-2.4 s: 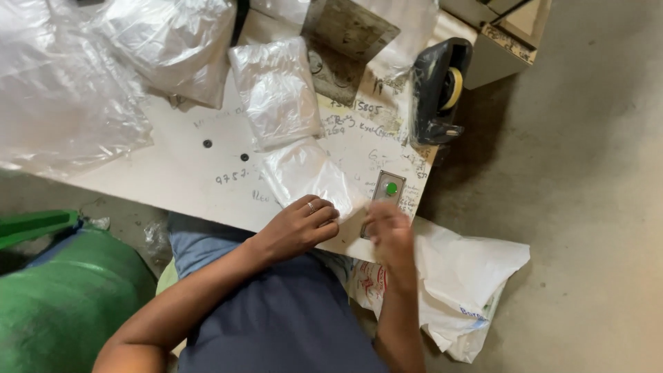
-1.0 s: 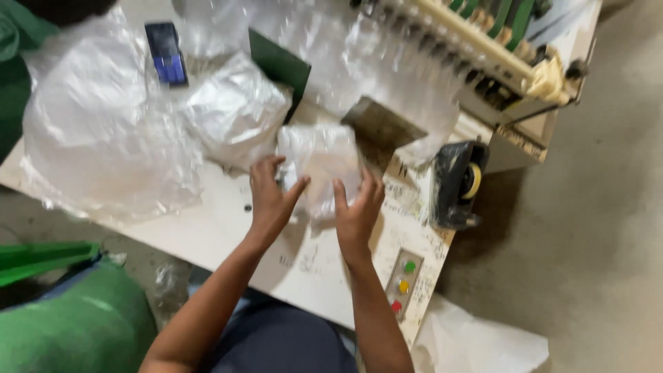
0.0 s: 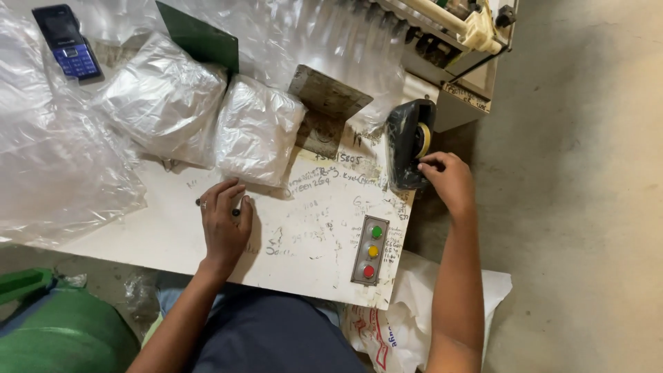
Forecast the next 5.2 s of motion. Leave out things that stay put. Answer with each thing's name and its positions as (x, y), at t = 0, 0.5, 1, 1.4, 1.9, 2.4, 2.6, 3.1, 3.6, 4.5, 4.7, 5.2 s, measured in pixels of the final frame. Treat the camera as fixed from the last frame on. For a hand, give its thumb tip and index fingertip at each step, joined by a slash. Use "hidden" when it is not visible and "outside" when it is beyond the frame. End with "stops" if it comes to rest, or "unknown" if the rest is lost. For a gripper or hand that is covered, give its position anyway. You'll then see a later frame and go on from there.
bunch of clear plastic bags: hidden hidden hidden hidden hidden (333, 62) (333, 62) (395, 64) (439, 155) (286, 321) (282, 317) (297, 242)
bunch of clear plastic bags: hidden hidden hidden hidden hidden outside outside outside (263, 209) (242, 179) stops
left hand: (246, 197)/(244, 188) (247, 201)/(246, 193) (244, 199)/(243, 193) (246, 203)/(244, 196) (178, 160)/(177, 152) outside/(94, 15) outside outside (231, 172)/(237, 154) (272, 322)/(239, 313) (263, 321)/(260, 289) (283, 260)/(273, 238)
right hand: (420, 167)/(423, 162) (432, 168)/(431, 162) (440, 174)/(438, 175) (428, 197)/(426, 194) (313, 252)/(313, 239) (384, 144)/(377, 138) (396, 99)/(380, 104) (395, 83)/(412, 81) (461, 159)/(501, 118) (296, 315)/(279, 305) (321, 293)/(281, 291) (318, 259)/(307, 250)

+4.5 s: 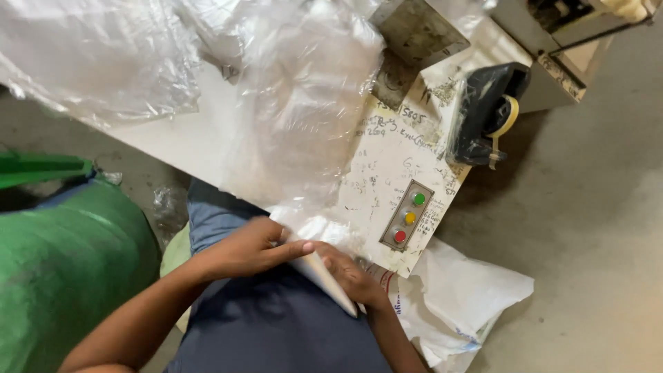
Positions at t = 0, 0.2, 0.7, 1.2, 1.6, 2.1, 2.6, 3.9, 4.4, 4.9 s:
bunch of clear plastic bags: (323, 259) (317, 255) (356, 181) (344, 199) (357, 208) (310, 208) (319, 243) (340, 224) stops
bunch of clear plastic bags: (306, 104) (306, 104) (306, 104) (306, 104) (306, 104) (306, 104) (306, 104) (318, 156) (307, 266) (322, 203)
single clear plastic bag: hidden hidden hidden hidden (88, 48) (234, 143) (262, 163) hidden hidden hidden
left hand: (308, 257)/(276, 240) (294, 255)/(296, 224) (335, 198)/(323, 174) (197, 121)/(199, 124) (123, 73)/(108, 83) (298, 181)/(301, 187) (327, 210)/(332, 204) (306, 204)/(307, 154) (287, 247)/(279, 251) (301, 199)/(277, 150)
right hand: (328, 258)/(310, 245) (358, 244)/(315, 232) (362, 208)/(350, 198) (340, 211)/(358, 186) (368, 212)/(386, 186) (309, 212)/(322, 188) (312, 227)/(314, 206) (394, 192)/(374, 152) (322, 257)/(296, 241) (328, 223)/(321, 210)

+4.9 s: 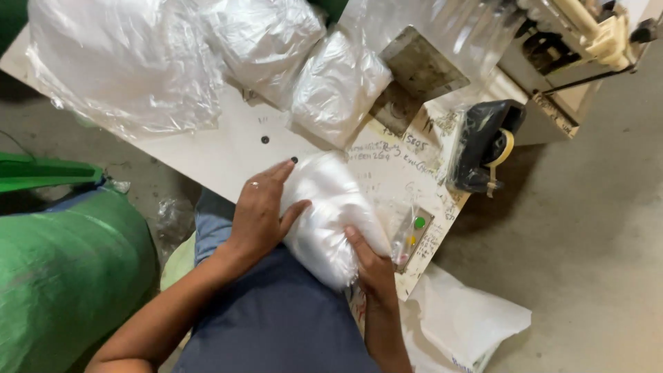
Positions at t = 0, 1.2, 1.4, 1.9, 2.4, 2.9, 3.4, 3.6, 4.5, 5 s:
bunch of clear plastic bags: (331, 218) (325, 195) (318, 191) (328, 206) (352, 207) (350, 208) (332, 219) (355, 208) (337, 213) (331, 225)
single clear plastic bag: hidden hidden hidden hidden (140, 66) (144, 70) (283, 168) (300, 172) (339, 213) hidden
left hand: (312, 212)/(294, 165) (328, 195)/(326, 167) (328, 192)/(326, 162) (310, 212)/(275, 144) (140, 81)/(133, 87) (190, 100)/(170, 88) (295, 190)/(298, 185) (318, 174)/(314, 180) (375, 238)/(388, 224) (347, 200)/(359, 188)
right hand: (336, 237)/(330, 224) (340, 195)/(369, 168) (332, 186)/(333, 168) (330, 220)/(351, 198) (371, 228)/(382, 217) (360, 225)/(364, 225) (356, 238)/(367, 233) (360, 240)/(364, 233) (386, 219)/(394, 209) (341, 223)/(358, 212)

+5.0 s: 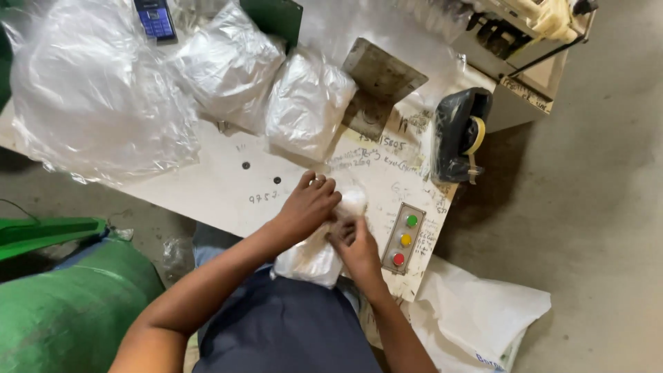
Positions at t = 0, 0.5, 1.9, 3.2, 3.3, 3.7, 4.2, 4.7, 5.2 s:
bunch of clear plastic bags: (321, 238) (324, 222) (318, 202) (335, 234) (327, 242) (323, 198) (311, 87) (309, 97) (309, 97)
left hand: (332, 211)/(340, 197) (327, 200)/(324, 190) (328, 239)/(321, 243) (337, 216)/(328, 203) (326, 220)/(321, 197) (289, 166)/(286, 150) (307, 91)/(272, 75) (304, 129)/(277, 103) (325, 227)/(327, 201)
right hand: (329, 234)/(345, 221) (296, 247)/(302, 219) (493, 153)/(492, 164) (349, 220)/(359, 232) (333, 221)/(350, 229) (337, 193)/(342, 191) (301, 84)/(336, 93) (336, 114)/(358, 119) (326, 195)/(321, 192)

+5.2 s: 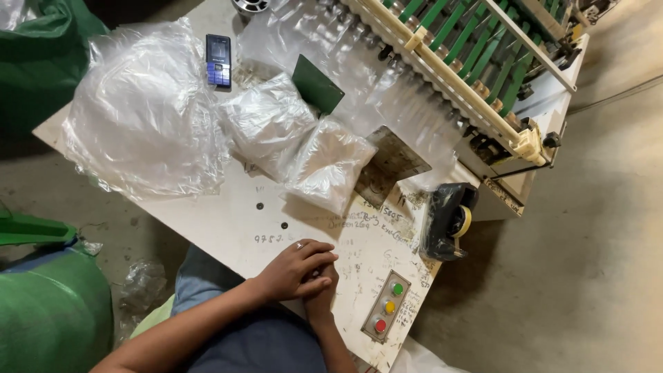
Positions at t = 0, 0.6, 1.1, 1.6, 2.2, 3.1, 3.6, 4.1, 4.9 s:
bunch of clear plastic bags: hidden hidden hidden hidden (423, 133) (423, 133) (426, 127) (562, 206) (313, 361)
bunch of clear plastic bags: hidden hidden hidden hidden (299, 33) (299, 33) (295, 28) (363, 172) (362, 232)
left hand: (329, 280)/(335, 257) (325, 258)/(327, 246) (330, 256)/(329, 248) (297, 192)/(300, 184) (244, 3)/(268, 28) outside/(252, 20) (298, 31)/(285, 46) (348, 182)/(344, 178) (294, 361)/(294, 352)
right hand: (333, 250)/(327, 247) (320, 256)/(315, 249) (324, 254)/(313, 256) (308, 254)/(317, 247) (313, 250)/(322, 245) (465, 176)/(435, 169) (435, 140)/(433, 152) (559, 214)/(579, 210) (356, 369)/(356, 355)

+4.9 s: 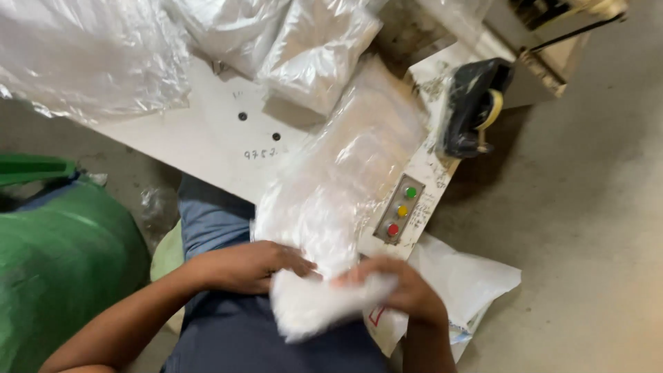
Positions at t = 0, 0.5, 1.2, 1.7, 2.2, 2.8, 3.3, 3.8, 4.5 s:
bunch of clear plastic bags: (321, 280) (309, 251) (299, 171) (347, 190) (357, 192) (314, 198) (318, 169) (316, 208) (316, 208)
bunch of clear plastic bags: (363, 145) (363, 145) (363, 145) (363, 145) (363, 145) (363, 145) (363, 145) (373, 158) (326, 222)
single clear plastic bag: hidden hidden hidden (88, 44) (111, 52) (260, 145) (315, 157) hidden hidden
left hand: (302, 280)/(302, 271) (290, 256)/(289, 220) (299, 171)/(302, 178) (111, 73)/(93, 74) (155, 73)/(158, 76) (295, 154)/(298, 162) (347, 218)/(346, 213) (374, 142)/(344, 132) (303, 236)/(305, 246)
right hand: (367, 287)/(367, 271) (339, 234)/(306, 225) (328, 218)/(339, 175) (343, 202)/(363, 179) (342, 202)/(361, 181) (312, 208)/(322, 186) (347, 222)/(338, 197) (416, 174)/(433, 171) (375, 230)/(374, 201)

